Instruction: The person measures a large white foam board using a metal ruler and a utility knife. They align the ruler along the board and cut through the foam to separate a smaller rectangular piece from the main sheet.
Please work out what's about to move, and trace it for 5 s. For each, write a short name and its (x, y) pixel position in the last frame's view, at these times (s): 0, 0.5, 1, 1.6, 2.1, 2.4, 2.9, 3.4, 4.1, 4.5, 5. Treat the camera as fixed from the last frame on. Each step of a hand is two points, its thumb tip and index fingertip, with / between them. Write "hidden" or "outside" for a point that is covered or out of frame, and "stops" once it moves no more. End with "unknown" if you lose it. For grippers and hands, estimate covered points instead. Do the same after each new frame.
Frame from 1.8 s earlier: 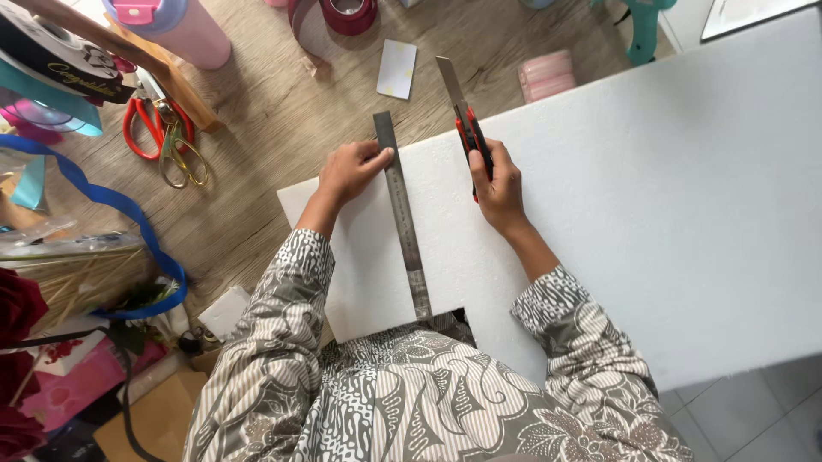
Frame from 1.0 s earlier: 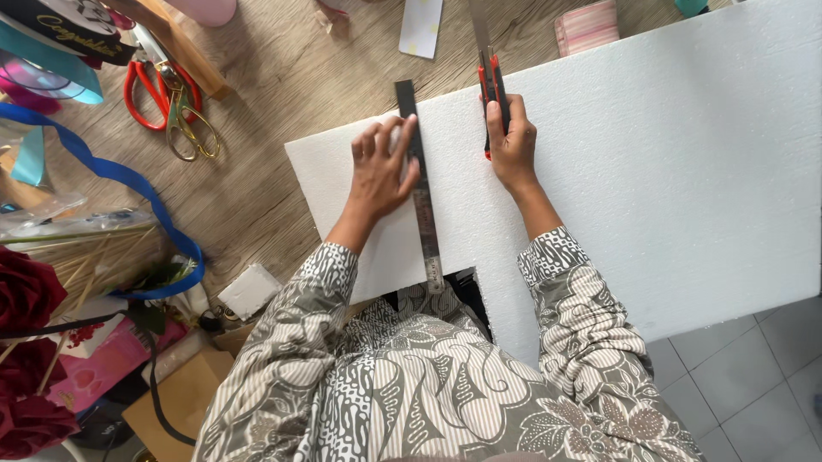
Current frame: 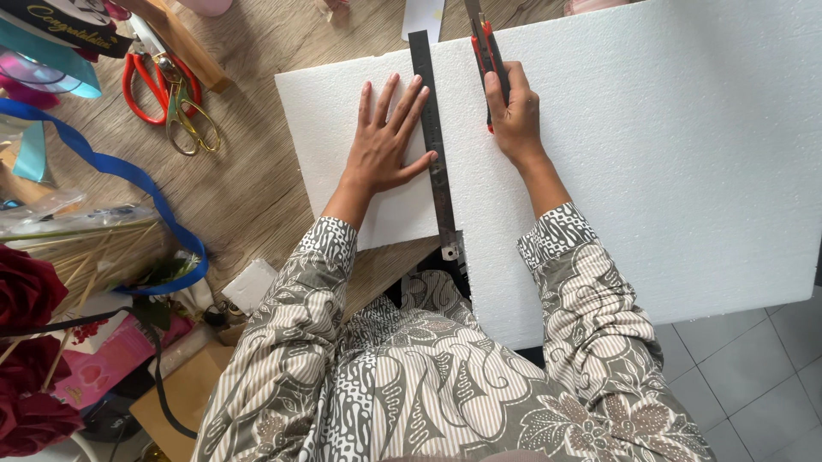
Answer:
metal ruler: (434, 145) (430, 143) (431, 140) (432, 140) (431, 139) (431, 139) (431, 139) (432, 138) (393, 159) (423, 221) (427, 219)
red and black utility knife: (487, 54) (483, 46) (482, 48) (481, 49) (480, 48) (479, 49) (479, 50) (478, 51) (475, 57) (472, 64) (462, 62)
left hand: (440, 153)/(427, 90) (438, 157)/(422, 86) (440, 158)/(423, 84) (440, 158)/(423, 84) (440, 157)/(422, 84) (440, 157)/(422, 84) (441, 158)/(421, 84) (442, 158)/(421, 83) (410, 168)/(348, 124) (398, 246)/(365, 220) (408, 262)/(366, 232)
right hand: (489, 76)/(490, 78) (486, 69)/(486, 74) (483, 69)/(483, 72) (483, 68)/(482, 74) (483, 70)/(482, 74) (481, 69)/(482, 74) (480, 69)/(480, 74) (481, 69)/(481, 74) (477, 75)/(478, 80) (476, 80)/(478, 82) (466, 81)/(467, 73)

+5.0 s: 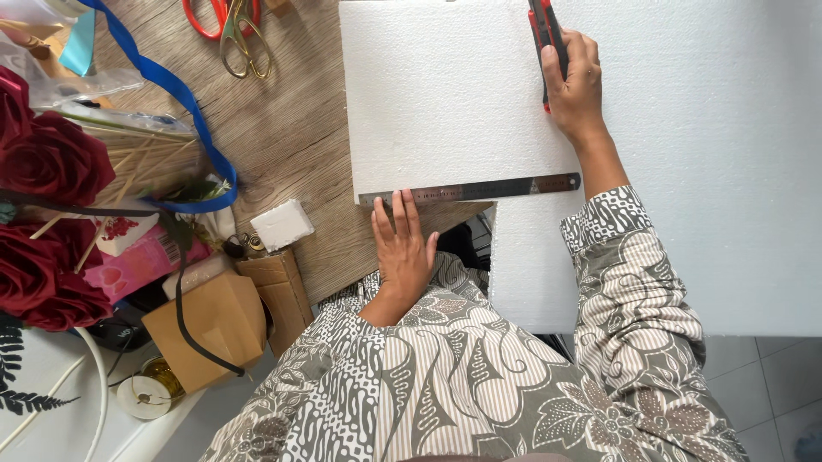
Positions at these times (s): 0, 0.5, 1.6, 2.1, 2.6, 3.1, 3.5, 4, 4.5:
metal ruler: (469, 191) (465, 200) (466, 200) (465, 202) stops
left hand: (439, 232)/(405, 193) (439, 244)/(400, 198) (441, 246)/(403, 197) (442, 246)/(401, 197) (391, 242)/(404, 195) (398, 219)/(407, 206) (395, 214)/(405, 215) (406, 209)/(409, 215) (405, 208)/(412, 213)

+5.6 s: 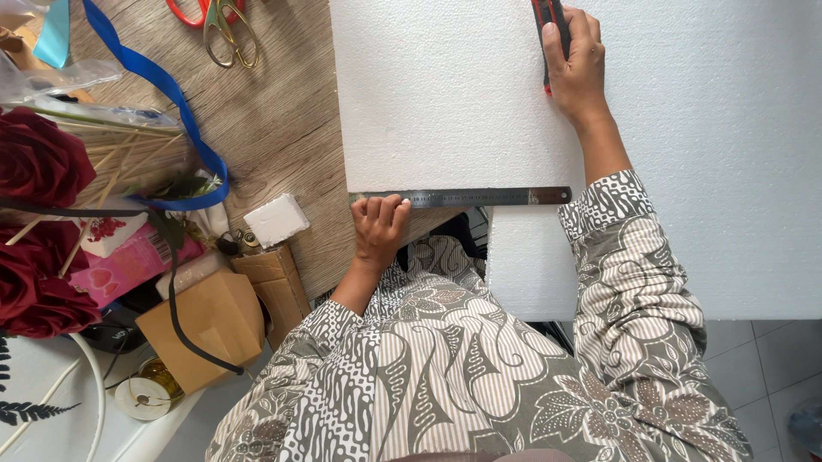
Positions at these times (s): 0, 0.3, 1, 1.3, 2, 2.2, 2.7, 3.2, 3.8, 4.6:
metal ruler: (460, 198) (461, 197) (474, 125) (485, 85) (500, 85) stops
red and black utility knife: (548, 14) (548, 14) (554, 3) stops
left hand: (398, 200)/(407, 205) (399, 200)/(408, 205) (438, 85)/(450, 84) (476, 71)/(479, 31) (510, 113)/(505, 27) (509, 114)/(505, 27) (510, 114)/(506, 26) (511, 115)/(505, 26) (509, 116)/(506, 28) (505, 124)/(506, 30)
right hand: (549, 27)/(548, 20) (549, 26)/(548, 21) (556, 23)/(554, 9) (562, 19)/(554, 11) stops

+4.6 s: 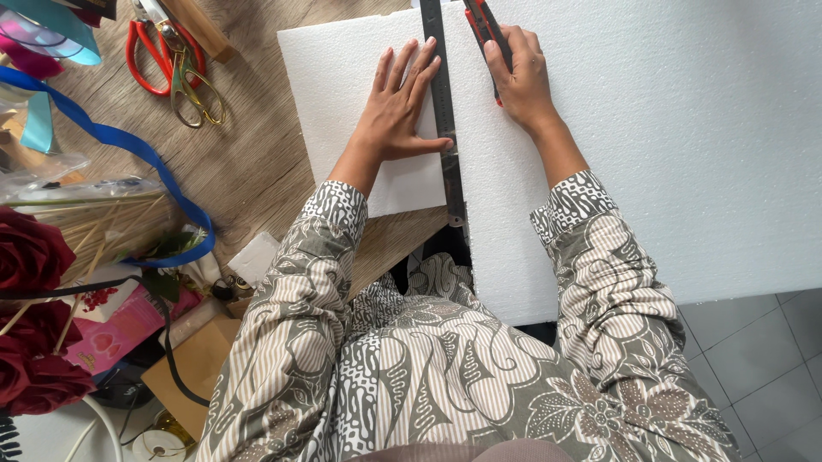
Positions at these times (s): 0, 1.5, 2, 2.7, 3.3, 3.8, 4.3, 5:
metal ruler: (443, 110) (444, 109) (443, 106) (440, 107) (437, 104) (396, 84) (386, 52) (385, 23)
red and black utility knife: (484, 27) (483, 25) (462, 49) (449, 46) (448, 40) (492, 63) (476, 45) (475, 4)
left hand: (456, 145)/(440, 59) (455, 150)/(438, 58) (454, 153)/(437, 57) (451, 150)/(435, 59) (448, 152)/(432, 59) (424, 92)/(336, 56) (391, 53)/(316, 41) (383, 54)/(318, 33)
right hand: (489, 43)/(485, 36) (487, 42)/(484, 40) (461, 76)/(470, 55) (449, 75)/(459, 57) (453, 58)/(461, 49) (495, 95)/(500, 99) (478, 74)/(476, 68) (477, 24)/(474, 33)

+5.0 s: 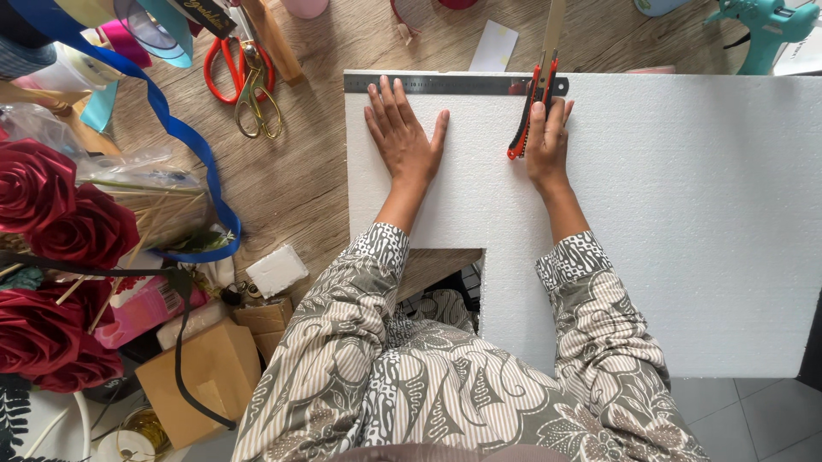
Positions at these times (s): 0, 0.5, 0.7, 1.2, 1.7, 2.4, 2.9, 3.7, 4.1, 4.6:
metal ruler: (456, 85) (457, 83) (457, 84) (458, 83) (457, 83) (444, 131) (489, 175) stops
red and black utility knife: (539, 87) (539, 85) (539, 84) (539, 83) (538, 85) (556, 110) (571, 143) (568, 145) (569, 145) (542, 137)
left hand: (447, 109)/(395, 80) (448, 110)/(396, 80) (447, 110)/(396, 80) (448, 110)/(396, 79) (448, 110)/(396, 81) (455, 113)/(407, 89) (493, 176)/(490, 129) (499, 189)/(498, 130) stops
right hand: (539, 104)/(532, 109) (540, 103)/(533, 113) (539, 103)/(532, 111) (539, 102)/(532, 110) (538, 102)/(530, 111) (554, 124)/(562, 127) (569, 156)/(570, 153) (568, 156)/(569, 153) (568, 156)/(569, 153) (538, 151)/(547, 140)

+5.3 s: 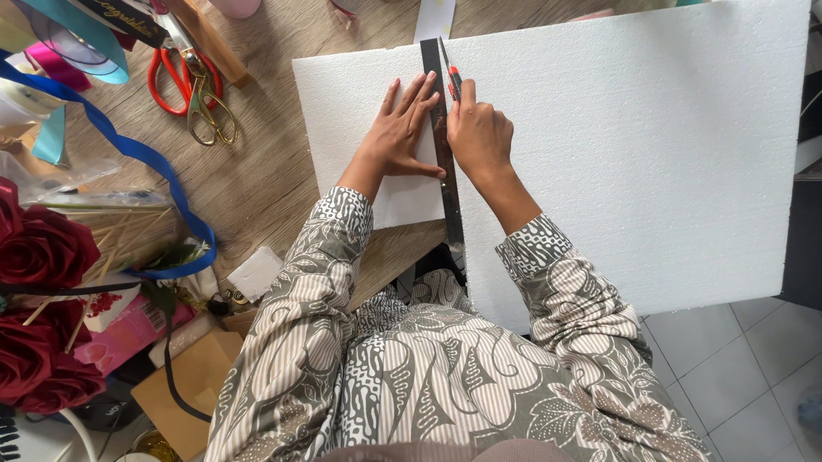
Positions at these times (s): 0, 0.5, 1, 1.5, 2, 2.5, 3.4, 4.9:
red and black utility knife: (456, 85) (452, 82) (450, 82) (448, 81) (450, 88) (452, 105) (464, 113) (458, 138)
right hand: (456, 105)/(466, 97) (454, 104)/(463, 98) (453, 104)/(462, 96) (450, 103)/(459, 97) (450, 112)/(458, 104) (454, 127)/(462, 121) (464, 137)/(475, 117) (456, 162)/(468, 140)

